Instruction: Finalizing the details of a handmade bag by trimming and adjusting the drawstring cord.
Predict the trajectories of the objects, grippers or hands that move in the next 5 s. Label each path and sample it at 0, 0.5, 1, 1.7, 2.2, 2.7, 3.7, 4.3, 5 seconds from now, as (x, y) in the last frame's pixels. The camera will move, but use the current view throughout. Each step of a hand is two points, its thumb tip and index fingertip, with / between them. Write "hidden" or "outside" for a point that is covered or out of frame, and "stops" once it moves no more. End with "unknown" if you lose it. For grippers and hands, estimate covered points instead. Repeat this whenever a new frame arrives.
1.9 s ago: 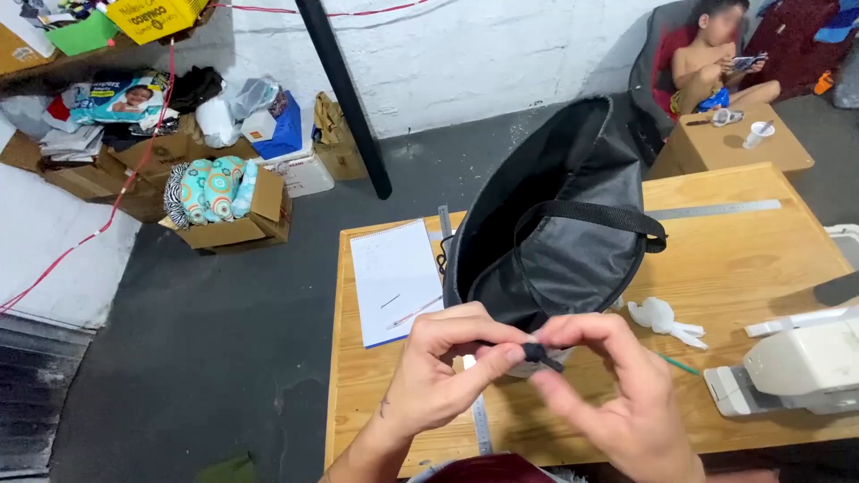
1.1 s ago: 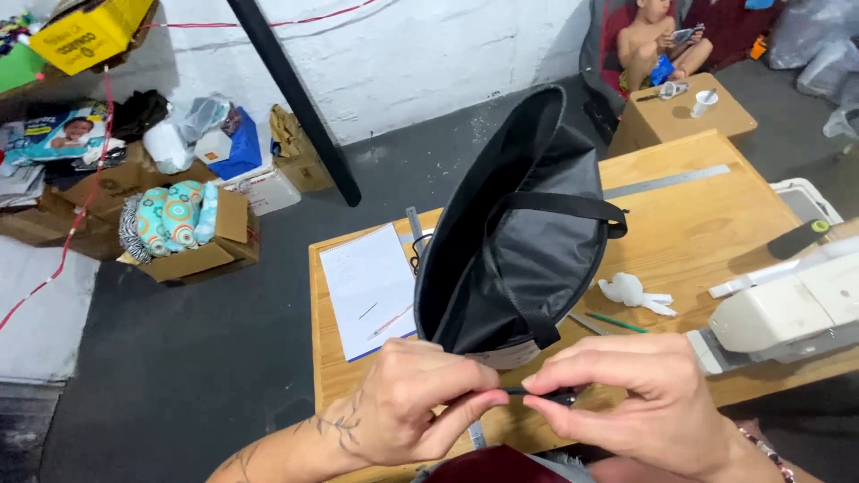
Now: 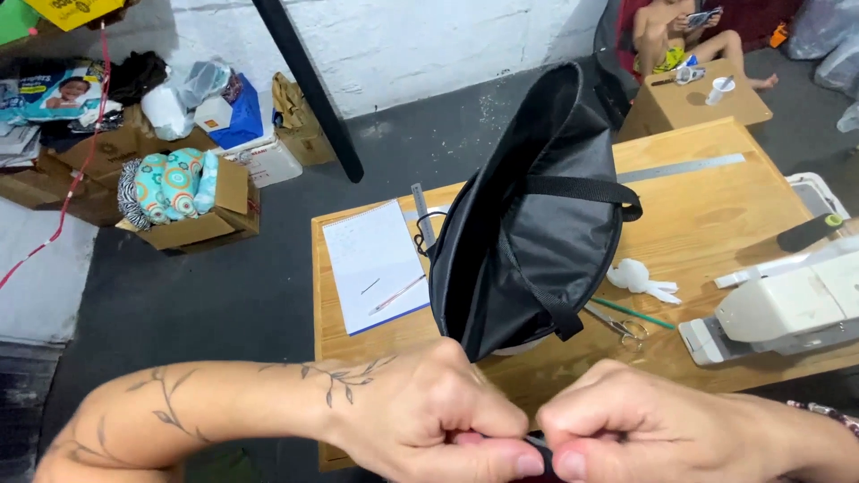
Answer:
black drawstring cord: (537, 443) (521, 451) (539, 424) (553, 402) (567, 411) (567, 428) (564, 348) (508, 333) (444, 317)
left hand: (528, 465)/(454, 441) (480, 480)/(437, 458) (498, 422)/(461, 425) (533, 419)/(548, 405) (564, 417)/(579, 399) (573, 441)/(588, 415) (556, 367)/(568, 318) (579, 428)/(543, 444) (414, 350)/(472, 352)
right hand: (558, 453)/(618, 458) outside/(630, 478) (558, 424)/(579, 448) (567, 413)/(566, 390) (588, 444)/(587, 422) (620, 434)/(597, 422) (588, 359)/(581, 343) (614, 391)/(596, 393) (464, 341)/(486, 308)

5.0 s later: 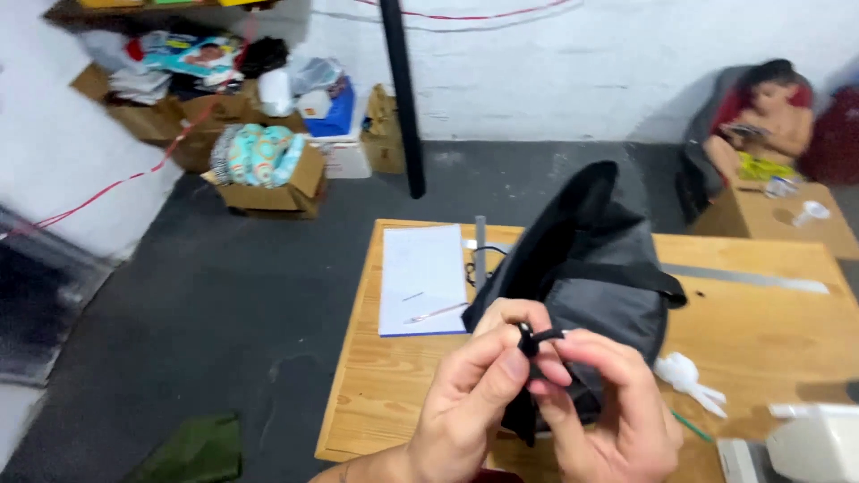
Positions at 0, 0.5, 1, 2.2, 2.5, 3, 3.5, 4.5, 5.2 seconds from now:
black drawstring cord: (534, 339) (470, 327) (483, 356) (497, 375) (482, 352) (492, 370) (534, 384) (595, 440) (596, 417)
left hand: (514, 358)/(559, 378) (477, 332)/(504, 343) (493, 366)/(505, 385) (472, 340)/(491, 372) (466, 362)/(480, 398) (485, 385)/(484, 411) (525, 397)/(527, 446) outside/(547, 465) (601, 432)/(623, 430)
right hand: (540, 369)/(567, 346) (490, 360)/(481, 373) (488, 365)/(521, 419) (503, 393)/(499, 356) (511, 394)/(514, 383) (535, 384)/(547, 395) (594, 405)/(503, 359) (613, 445)/(587, 482) (735, 414)/(727, 402)

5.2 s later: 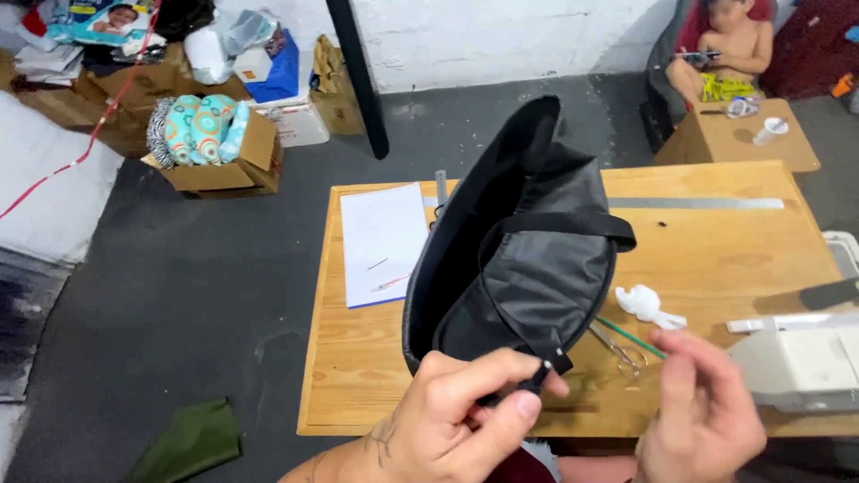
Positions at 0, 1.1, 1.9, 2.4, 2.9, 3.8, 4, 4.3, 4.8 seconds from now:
black drawstring cord: (532, 382) (642, 477) outside outside outside (539, 477) (555, 471) (554, 455) (541, 469)
metal scissors: (619, 350) (619, 350) (619, 350) (619, 350) (619, 350) (619, 350) (603, 337) (607, 358) (620, 482)
left hand: (534, 399)/(561, 392) outside/(631, 475) outside outside outside (583, 478)/outside (584, 477)/(596, 460) (584, 468)/(593, 441) (591, 470)/(602, 447)
right hand: (683, 350)/(675, 338) (669, 472)/(665, 464) outside outside outside (657, 343)/(654, 340) (624, 365)/(625, 348) (623, 385)/(623, 374) outside

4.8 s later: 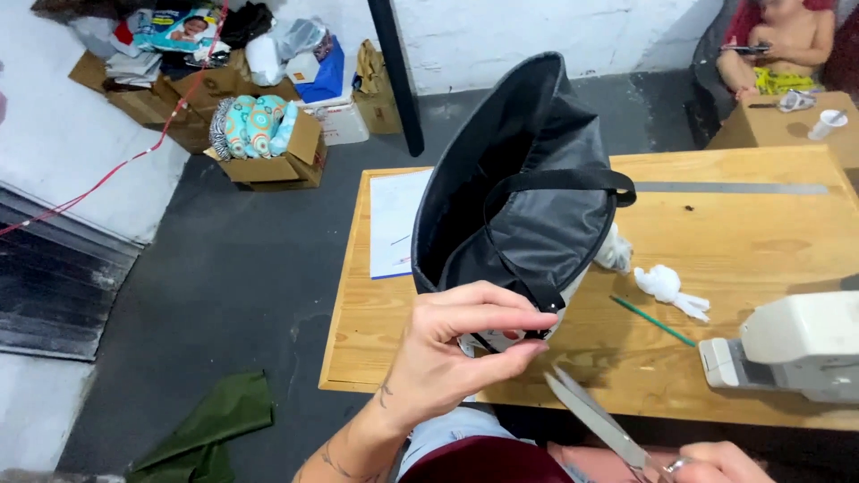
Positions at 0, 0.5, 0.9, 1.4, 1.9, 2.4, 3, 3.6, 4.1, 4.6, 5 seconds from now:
black drawstring cord: (499, 342) (490, 358) (490, 363) (503, 377) (509, 386) (506, 392) (453, 324) (505, 368) (516, 380) (507, 371) (494, 361)
metal scissors: (611, 429) (610, 415) (599, 425) (728, 376) (713, 377) (680, 370) (614, 380) (641, 378) (673, 378) (701, 363) (566, 426)
left hand: (545, 347)/(553, 321) (535, 344)/(554, 331) (536, 359)/(558, 346) (543, 385)/(557, 353) (545, 405)/(565, 390) (543, 407)/(563, 396) (547, 383)/(560, 384) (561, 406)/(557, 386) (546, 393)/(545, 386) (558, 380)/(554, 370) (551, 363)/(547, 350)
right hand: (677, 476)/outside (624, 475)/outside (615, 461)/outside (630, 453)/(624, 423) (579, 406)/(583, 391) (572, 407)/(574, 396) (565, 391)/(566, 392) (562, 398)/(565, 396) (575, 387)/(581, 394) (594, 388)/(604, 381) outside/(576, 474)

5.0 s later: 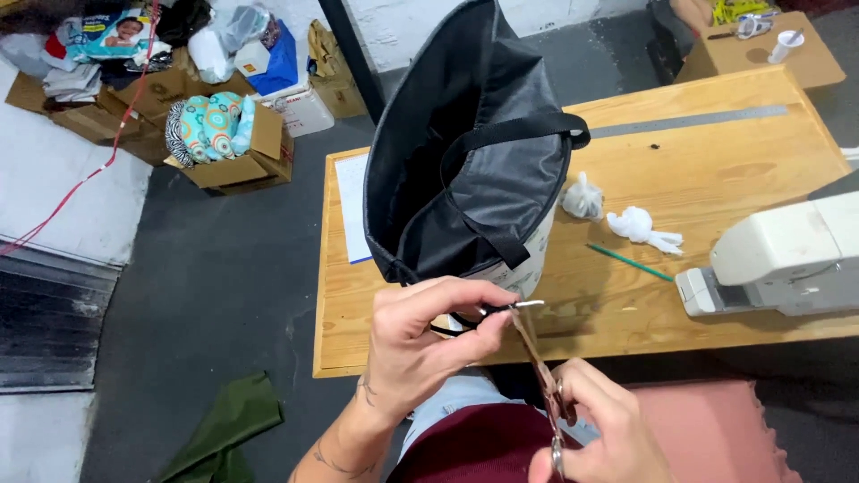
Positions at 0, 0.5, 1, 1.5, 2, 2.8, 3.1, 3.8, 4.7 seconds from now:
black-topped fabric bag: (467, 154) (467, 154) (467, 154) (467, 154) (467, 154) (467, 154) (467, 154) (467, 154) (465, 200)
black drawstring cord: (463, 323) (469, 331) (472, 325) (503, 301) (474, 284) (329, 304) (327, 300) (379, 313) (352, 321)
metal scissors: (542, 376) (539, 370) (658, 307) (590, 295) (579, 297) stops
left hand: (510, 315)/(505, 303) (513, 326)/(506, 320) (515, 328)/(514, 312) (509, 312)/(517, 270) (477, 299)/(475, 246) (223, 343)/(187, 312) (235, 317)/(230, 306) (326, 334)/(321, 333) (341, 227)/(350, 223)
right hand: (519, 460)/(561, 421) (515, 448)/(578, 426) (590, 348)/(590, 361) (594, 324)/(601, 319) (472, 300)/(476, 257) (300, 314)/(310, 314) (299, 299)/(308, 298) outside/(386, 467) (342, 261)/(349, 261)

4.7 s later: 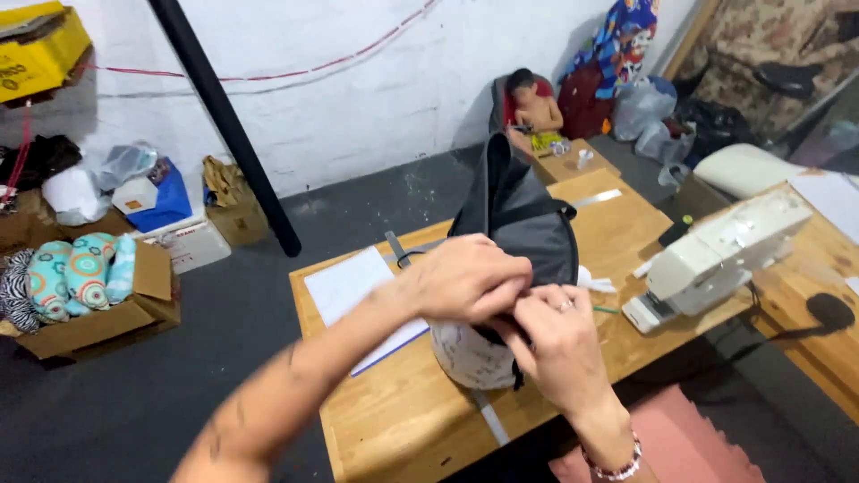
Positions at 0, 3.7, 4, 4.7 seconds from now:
black-topped fabric bag: (510, 268) (467, 349) (471, 357) (480, 376)
black drawstring cord: (518, 369) hidden hidden (572, 337)
left hand: (514, 282)/(503, 283) (518, 341)/(516, 315) (466, 292)/(477, 276) (526, 364)/(498, 358)

